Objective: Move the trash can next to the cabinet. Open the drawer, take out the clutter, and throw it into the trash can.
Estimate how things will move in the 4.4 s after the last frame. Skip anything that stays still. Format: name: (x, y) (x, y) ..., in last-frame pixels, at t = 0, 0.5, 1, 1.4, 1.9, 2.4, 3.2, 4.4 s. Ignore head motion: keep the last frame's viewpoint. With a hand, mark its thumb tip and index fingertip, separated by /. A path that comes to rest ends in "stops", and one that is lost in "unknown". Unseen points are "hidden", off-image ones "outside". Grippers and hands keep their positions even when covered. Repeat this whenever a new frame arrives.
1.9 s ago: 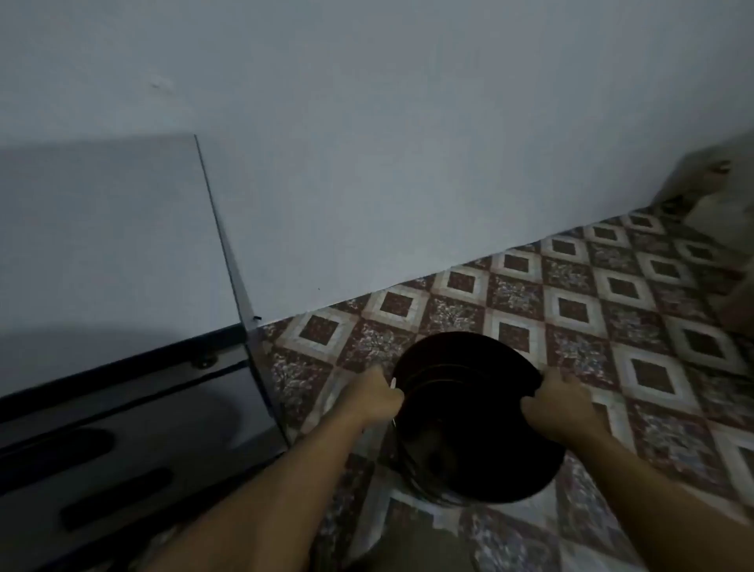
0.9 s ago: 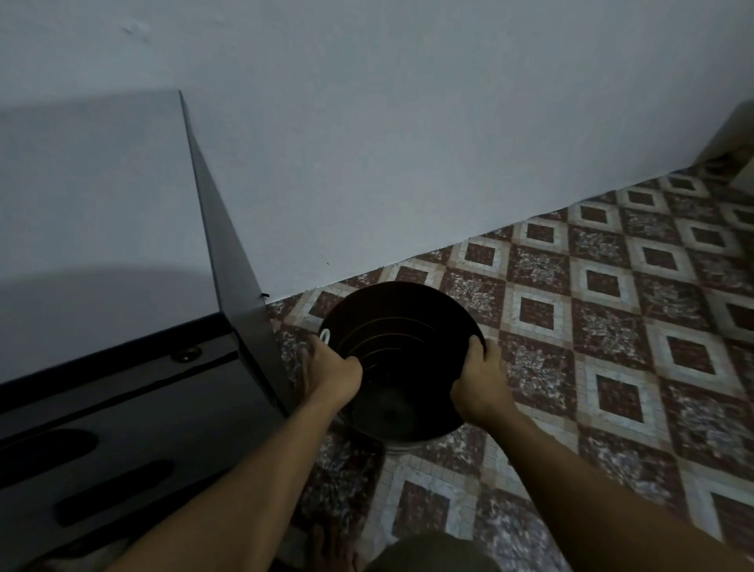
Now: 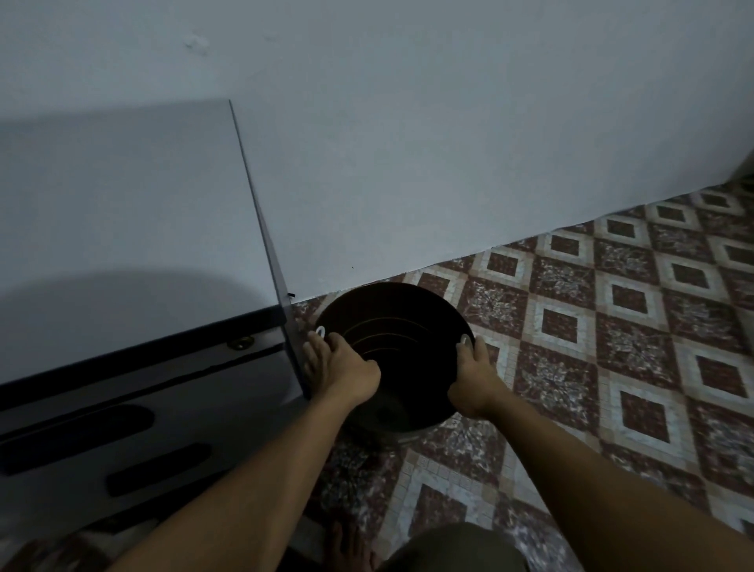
gray drawer with dark handle: (159, 469) (159, 469) (159, 469) (159, 469) (154, 471) (151, 471) (137, 511) outside
left hand: (365, 361)/(327, 328) (352, 367)/(348, 342) (101, 474)/(117, 475) (75, 497)/(93, 494) (54, 478)/(133, 477) (72, 467)/(132, 463) (50, 513)/(54, 549) outside
right hand: (451, 384)/(462, 337) (391, 357)/(396, 342) (240, 447)/(253, 455) (194, 474)/(192, 495) (188, 439)/(172, 458) (184, 438)/(162, 457) (177, 475)/(204, 490) outside

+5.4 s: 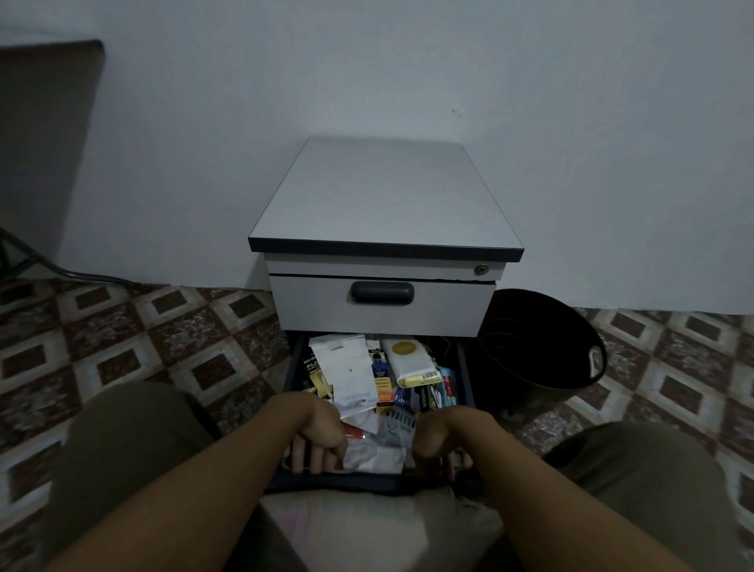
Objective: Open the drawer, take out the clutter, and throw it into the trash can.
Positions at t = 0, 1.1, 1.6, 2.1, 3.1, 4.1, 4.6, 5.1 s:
bunch of white and lilac packaging cards: (346, 374) (347, 374) (353, 388) (353, 391) (364, 393) (365, 394) (349, 389) (356, 407)
bunch of wrappers with white and gold packet: (411, 363) (406, 361) (410, 376) (409, 377) (413, 376) (416, 377) (430, 381) (462, 385)
left hand: (345, 452)/(326, 469) (354, 383)/(314, 366) (355, 362)/(331, 371) (354, 376)/(345, 379) (359, 384)/(366, 381) (365, 382)/(370, 383) (352, 374)/(350, 387) (362, 397)/(362, 401)
right hand: (426, 469)/(427, 465) (419, 374)/(434, 370) (414, 386)/(440, 373) (408, 390)/(433, 377) (410, 393)/(413, 379) (409, 393)/(420, 375) (426, 391)/(438, 376) (461, 393)/(455, 392)

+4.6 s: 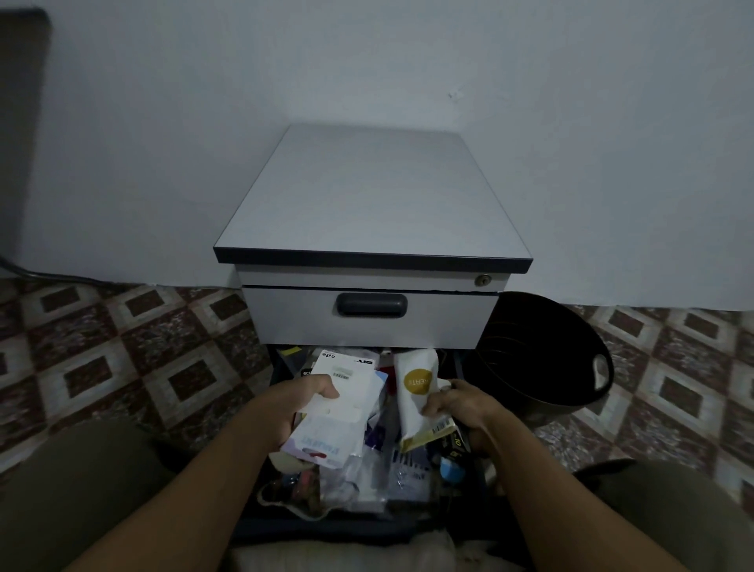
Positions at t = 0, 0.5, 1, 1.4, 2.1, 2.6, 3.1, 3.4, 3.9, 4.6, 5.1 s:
bunch of white and lilac packaging cards: (336, 408) (344, 433) (422, 440) (476, 437) (518, 427) (539, 390) (537, 367) (529, 364) stops
bunch of wrappers with white and gold packet: (425, 407) (460, 413) (532, 383) (579, 368) (562, 353) hidden hidden hidden hidden hidden hidden
bunch of white, pink and red blister packs: hidden hidden (361, 387) (361, 387) (361, 387) (361, 387) (361, 387) (361, 387) (361, 387) (353, 412) (358, 411)
left hand: (338, 399)/(336, 411) (348, 431)/(348, 431) (425, 433)/(430, 437) (487, 421)/(489, 430) (527, 403)/(531, 414) (548, 374)/(548, 381) (557, 340)/(542, 347) (545, 334)/(524, 338) (496, 338)/(490, 347) (343, 396)/(322, 393) (357, 417)/(336, 407)
right hand: (421, 416)/(433, 394) (460, 421)/(453, 419) (535, 382)/(539, 378) (577, 372)/(587, 366) (566, 309)/(581, 321) (597, 319)/(585, 335) (598, 326)/(586, 345) (584, 324)/(572, 342) (524, 343)/(522, 353) (411, 409)/(414, 414) (411, 434)/(436, 407)

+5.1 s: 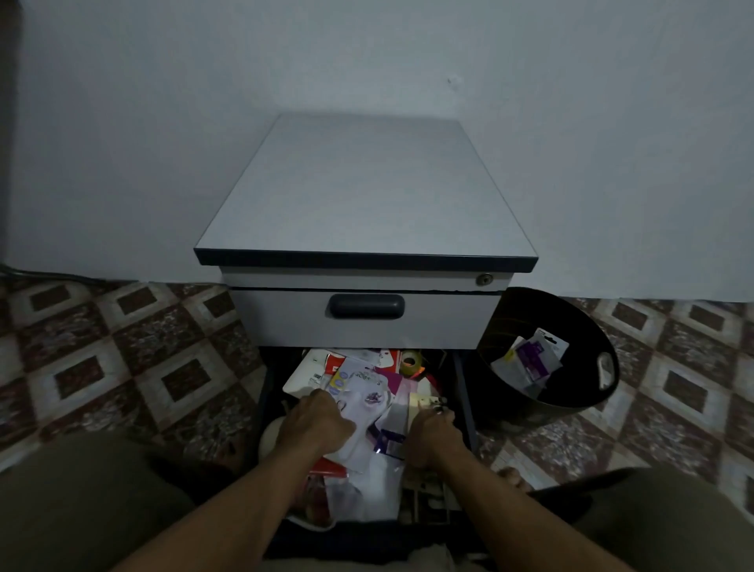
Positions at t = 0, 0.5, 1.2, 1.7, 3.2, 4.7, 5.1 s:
bunch of white, pink and red blister packs: (353, 415) (351, 420) (366, 429) (366, 427) (322, 420) (303, 418) (308, 419)
bunch of yellowish cardboard packages: (424, 413) (422, 423) (421, 437) (414, 447) (402, 446) (383, 408) (403, 409)
left hand: (353, 422)/(331, 412) (350, 426)/(329, 414) (363, 428)/(352, 417) (367, 432)/(349, 417) (317, 408)/(311, 407) (283, 413)/(287, 417) (290, 414)/(287, 419)
right hand: (409, 439)/(435, 409) (409, 424)/(446, 404) (414, 414)/(432, 416) (412, 413)/(415, 421) (392, 448)/(403, 443) (374, 428)/(374, 422) (392, 416)/(391, 406)

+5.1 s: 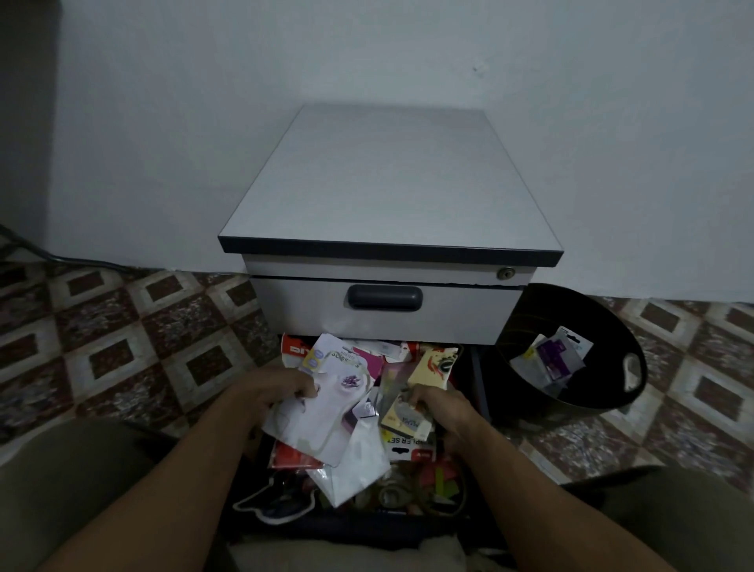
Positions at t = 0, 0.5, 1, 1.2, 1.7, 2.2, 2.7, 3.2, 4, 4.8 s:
bunch of white, pink and red blister packs: (325, 407) (330, 408) (415, 418) (462, 413) (548, 390) (568, 361) (563, 372) (541, 371) stops
bunch of yellowish cardboard packages: (419, 401) (437, 405) (549, 399) (600, 384) (621, 333) hidden hidden hidden hidden hidden
bunch of purple, white and red packets: hidden hidden hidden hidden (390, 412) (390, 412) (390, 412) (390, 412) (375, 422) (377, 420)
left hand: (307, 401)/(305, 406) (312, 408)/(316, 410) (402, 414)/(407, 416) (455, 408)/(461, 407) (549, 403)/(548, 392) (580, 368)/(585, 361) (570, 324)/(564, 333) (490, 348)/(485, 357) (335, 484)/(306, 481) (319, 458)/(301, 458)
right hand: (408, 408)/(407, 398) (433, 403)/(430, 403) (545, 387)/(551, 395) (608, 382)/(608, 383) (614, 333)/(622, 343) (645, 329)/(639, 343) (656, 325)/(641, 338) (573, 351)/(564, 355) (392, 425)/(400, 424) (390, 418)/(398, 426)

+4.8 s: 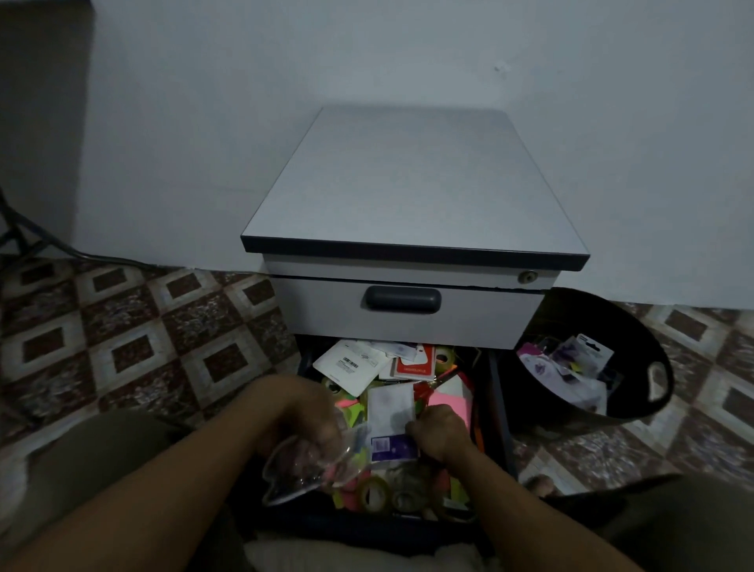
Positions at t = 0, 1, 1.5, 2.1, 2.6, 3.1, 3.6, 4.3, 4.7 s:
white card and clear plastic packaging bunch: (350, 366) (361, 372) (363, 383) (365, 396) (366, 396) (361, 391) (360, 393) (347, 422) (343, 423)
bunch of purple, white and red packets: (392, 422) (420, 417) (427, 417) (426, 414) (425, 413) (422, 408) (430, 416) (425, 430) (432, 429)
left hand: (336, 459)/(318, 458) (368, 393)/(363, 364) (385, 379)/(374, 335) (394, 383)/(388, 362) (398, 372)/(364, 362) (381, 382)/(362, 368) (362, 373)/(351, 378) (350, 408)/(345, 406) (345, 407)/(338, 407)
right hand: (406, 421)/(414, 429) (429, 408)/(440, 379) (401, 386)/(406, 349) (410, 394)/(407, 379) (420, 370)/(449, 371) (413, 369)/(424, 372) (441, 374)/(443, 384) (434, 427)/(460, 415) (445, 420)/(446, 426)

